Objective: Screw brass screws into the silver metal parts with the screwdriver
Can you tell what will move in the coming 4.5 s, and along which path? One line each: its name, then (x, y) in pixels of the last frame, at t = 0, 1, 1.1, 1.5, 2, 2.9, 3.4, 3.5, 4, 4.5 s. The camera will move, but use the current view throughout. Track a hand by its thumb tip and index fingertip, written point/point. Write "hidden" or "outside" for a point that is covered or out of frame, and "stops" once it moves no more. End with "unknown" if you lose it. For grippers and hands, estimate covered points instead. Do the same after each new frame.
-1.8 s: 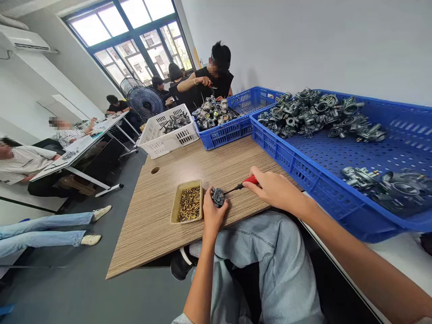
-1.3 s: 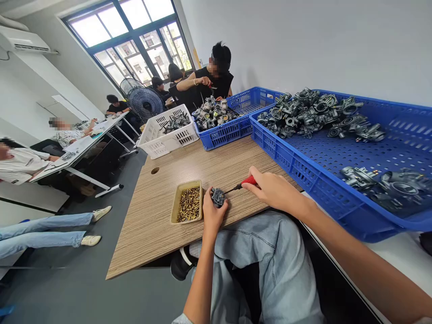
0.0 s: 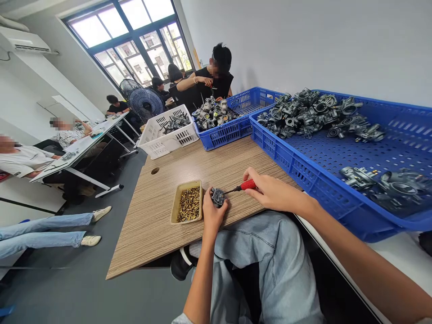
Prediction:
red-handled screwdriver: (242, 187) (244, 174) (243, 176) (243, 177) (243, 179) stops
silver metal carburetor body: (217, 196) (218, 197) (221, 197) (225, 195) (225, 196) (221, 191) stops
left hand: (224, 199)/(213, 186) (227, 200)/(214, 186) (230, 202)/(215, 185) (232, 203)/(219, 185) (233, 202)/(221, 188) (224, 198)/(216, 187) stops
right hand: (247, 189)/(246, 184) (252, 175)/(250, 171) (250, 177)/(248, 173) (251, 178)/(249, 173) (249, 179)/(249, 175) (244, 181)/(250, 182) (244, 174)/(256, 181) (244, 174)/(256, 181) (246, 170)/(254, 181) (244, 174)/(250, 181)

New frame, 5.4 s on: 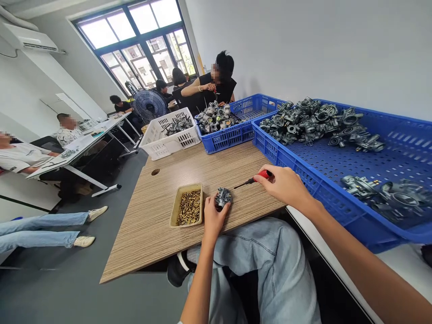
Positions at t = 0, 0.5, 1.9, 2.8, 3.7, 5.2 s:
red-handled screwdriver: (254, 180) (249, 183) (248, 188) (251, 183) stops
left hand: (228, 202)/(220, 192) (228, 202)/(220, 192) (226, 202)/(219, 193) (221, 200)/(220, 191) (223, 200)/(221, 188) (216, 197)/(214, 192)
right hand: (254, 177)/(259, 181) (255, 182)/(253, 182) (254, 188)/(251, 189) (256, 183)/(255, 183) stops

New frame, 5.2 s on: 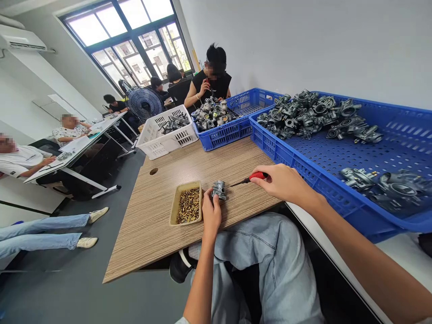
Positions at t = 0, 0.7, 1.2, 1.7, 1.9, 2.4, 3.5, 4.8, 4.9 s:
red-handled screwdriver: (249, 179) (249, 180) (249, 180) (246, 183) (246, 183) (249, 181) (251, 175) (241, 184) (241, 184)
left hand: (215, 194)/(213, 189) (222, 197)/(214, 189) (222, 196)/(214, 188) (220, 196)/(217, 188) (219, 195)/(217, 193) (228, 189)/(213, 181) (218, 187)/(215, 183) (228, 194)/(217, 182) (228, 194)/(218, 183)
right hand: (253, 179)/(253, 179) (253, 179)/(253, 179) (253, 179)/(252, 180) (250, 182)/(250, 182) (248, 182)/(250, 183) (250, 179)/(252, 181) (251, 172)/(257, 179) (250, 184)/(241, 185) (250, 185)/(240, 185)

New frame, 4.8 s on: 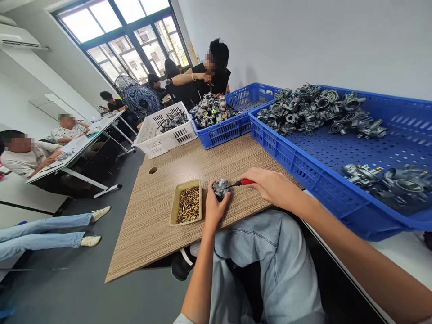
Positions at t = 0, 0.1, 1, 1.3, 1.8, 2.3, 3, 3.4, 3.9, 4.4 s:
red-handled screwdriver: (241, 183) (241, 183) (243, 185) (242, 187) (241, 191) (241, 190) (247, 173) (240, 175) stops
silver metal carburetor body: (221, 188) (221, 188) (222, 188) (223, 189) (227, 190) (223, 190) (223, 193) (227, 192) (224, 193) (281, 180)
left hand: (229, 192)/(217, 181) (228, 192)/(217, 181) (229, 193)/(219, 182) (230, 194)/(220, 181) (231, 197)/(222, 182) (231, 196)/(220, 183) (227, 201)/(221, 190) (231, 202)/(222, 189) (229, 202)/(215, 184) (230, 199)/(220, 185)
right hand: (250, 183)/(241, 184) (250, 183)/(240, 184) (244, 183)/(250, 185) (242, 186)/(249, 188) (241, 195)/(247, 194) (241, 190)/(251, 191) (247, 180)/(248, 177) (233, 182)/(233, 175) (221, 202)/(217, 190) (273, 186)/(271, 168)

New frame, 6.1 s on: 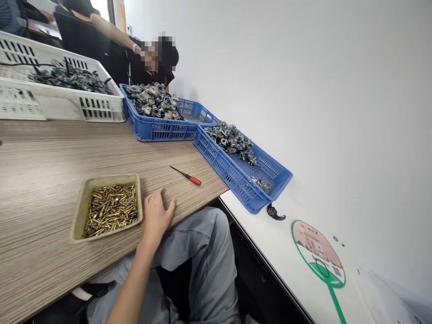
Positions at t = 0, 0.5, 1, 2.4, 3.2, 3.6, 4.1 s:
silver metal carburetor body: hidden hidden hidden hidden (191, 186) (174, 194) (171, 195)
left hand: (173, 198)/(167, 189) (173, 199)/(167, 189) (172, 198)/(165, 188) (172, 197)/(166, 188) (177, 202)/(168, 186) (180, 203)/(169, 186) (181, 202)/(169, 186)

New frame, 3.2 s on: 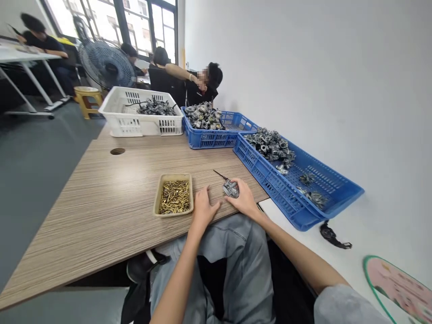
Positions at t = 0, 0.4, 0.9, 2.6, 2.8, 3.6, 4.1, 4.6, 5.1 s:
silver metal carburetor body: (231, 188) (216, 193) stops
left hand: (218, 200)/(211, 185) (220, 201)/(212, 185) (222, 201)/(213, 185) (159, 199)/(160, 201) (160, 197)/(161, 198) (171, 193)/(172, 193) (168, 195)/(167, 199) (170, 180)/(168, 183) (175, 189)/(176, 190)
right hand: (227, 197)/(230, 183) (213, 192)/(218, 188) (234, 186)/(234, 183) unknown

